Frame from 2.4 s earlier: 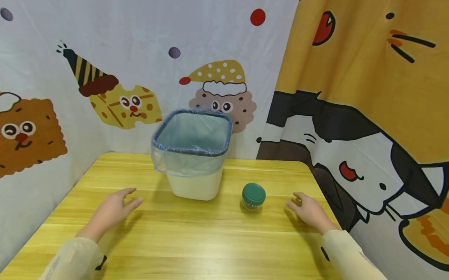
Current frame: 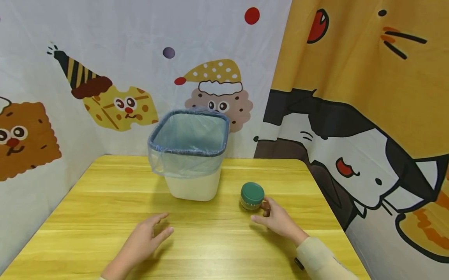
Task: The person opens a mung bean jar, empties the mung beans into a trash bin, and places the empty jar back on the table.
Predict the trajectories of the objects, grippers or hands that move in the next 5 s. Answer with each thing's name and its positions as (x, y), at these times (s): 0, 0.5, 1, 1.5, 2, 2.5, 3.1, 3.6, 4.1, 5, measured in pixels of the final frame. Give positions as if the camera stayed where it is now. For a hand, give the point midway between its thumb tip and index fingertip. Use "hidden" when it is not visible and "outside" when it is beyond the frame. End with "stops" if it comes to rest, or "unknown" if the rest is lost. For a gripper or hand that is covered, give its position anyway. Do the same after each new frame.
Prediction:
small clear glass jar: (251, 201) (251, 202) (252, 201) (253, 201) (261, 198) (261, 204) (242, 210) (237, 213) (228, 221) (225, 234)
green jar lid: (253, 192) (253, 192) (253, 193) (254, 193) (262, 189) (261, 189) (241, 194) (234, 198) (224, 207) (219, 219)
green mung beans: (250, 205) (249, 205) (253, 204) (256, 203) (260, 202) (259, 207) (241, 214) (236, 219) (227, 227) (224, 241)
right hand: (257, 207) (254, 200) (251, 198) (253, 199) (260, 196) (259, 197) (243, 204) (237, 209) (227, 218) (222, 232)

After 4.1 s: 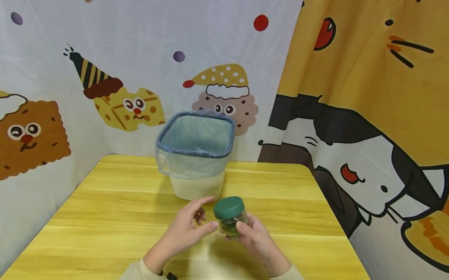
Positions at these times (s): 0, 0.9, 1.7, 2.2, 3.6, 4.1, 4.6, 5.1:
small clear glass jar: (232, 222) (230, 235) (231, 236) (231, 236) (232, 235) (233, 233) (234, 233) (235, 230)
green jar lid: (229, 208) (224, 219) (224, 224) (224, 224) (224, 222) (224, 221) (225, 221) (221, 219)
green mung beans: (231, 228) (228, 242) hidden hidden hidden hidden hidden (236, 233)
left hand: (218, 211) (233, 217) (234, 223) (233, 222) (229, 221) (229, 219) stops
right hand: (232, 219) (226, 232) (224, 236) (224, 235) (225, 232) (226, 230) stops

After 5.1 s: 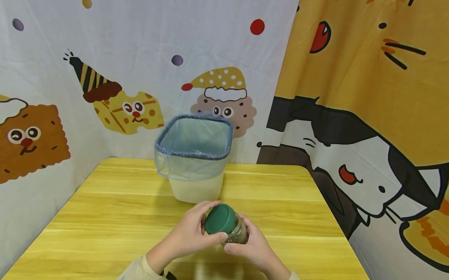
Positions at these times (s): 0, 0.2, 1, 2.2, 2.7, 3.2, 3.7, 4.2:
small clear glass jar: (234, 231) (235, 228) (237, 226) (257, 217) (266, 215) stops
green jar lid: (220, 220) (215, 219) (212, 221) (163, 217) (155, 215) stops
green mung beans: (235, 234) (234, 226) (236, 225) (257, 216) (265, 213) stops
left hand: (225, 219) (221, 217) (217, 220) (166, 216) (155, 215) stops
right hand: (227, 230) (229, 228) (233, 226) (254, 217) (261, 215) stops

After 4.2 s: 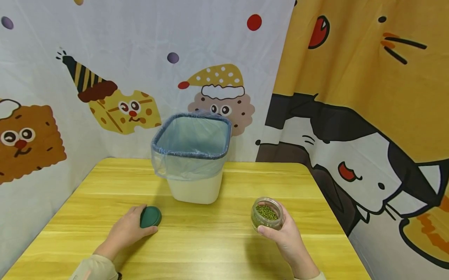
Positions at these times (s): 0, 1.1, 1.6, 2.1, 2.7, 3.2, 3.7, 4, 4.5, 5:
small clear glass jar: (267, 215) (267, 215) (268, 214) (272, 186) (254, 128) (232, 117) (218, 119) (216, 116) (217, 110) (216, 105)
green mung beans: (267, 212) (267, 213) (267, 212) (271, 185) (254, 130) (233, 120) (218, 124) (214, 123) (213, 119) (215, 113)
left hand: (152, 217) (149, 201) (164, 170) (194, 159) (197, 165) stops
right hand: (262, 213) (261, 214) (262, 214) (266, 187) (252, 127) (231, 118) (219, 119) (217, 117) (218, 109) (218, 104)

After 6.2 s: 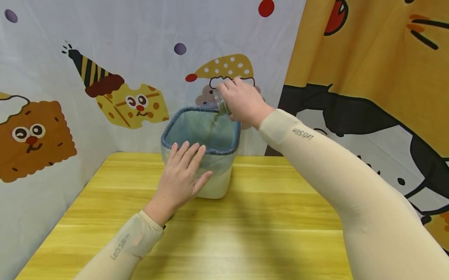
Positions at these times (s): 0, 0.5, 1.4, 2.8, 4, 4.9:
small clear glass jar: (222, 101) (220, 101) hidden hidden (290, 155) (275, 191)
right hand: (224, 103) (223, 95) (205, 115) (207, 116) (286, 155) (272, 192)

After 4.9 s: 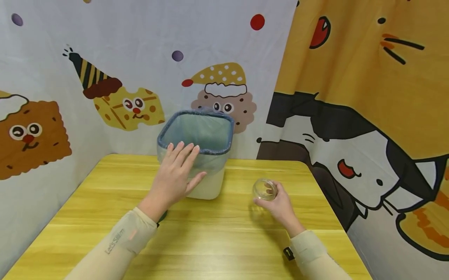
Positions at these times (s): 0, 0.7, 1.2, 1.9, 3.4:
small clear glass jar: (265, 191) (258, 195) (254, 195) (252, 198) (252, 201)
left hand: (202, 160) (189, 172) (171, 188) (172, 197) (172, 201)
right hand: (263, 192) (258, 196) (254, 196) (252, 198) (259, 201)

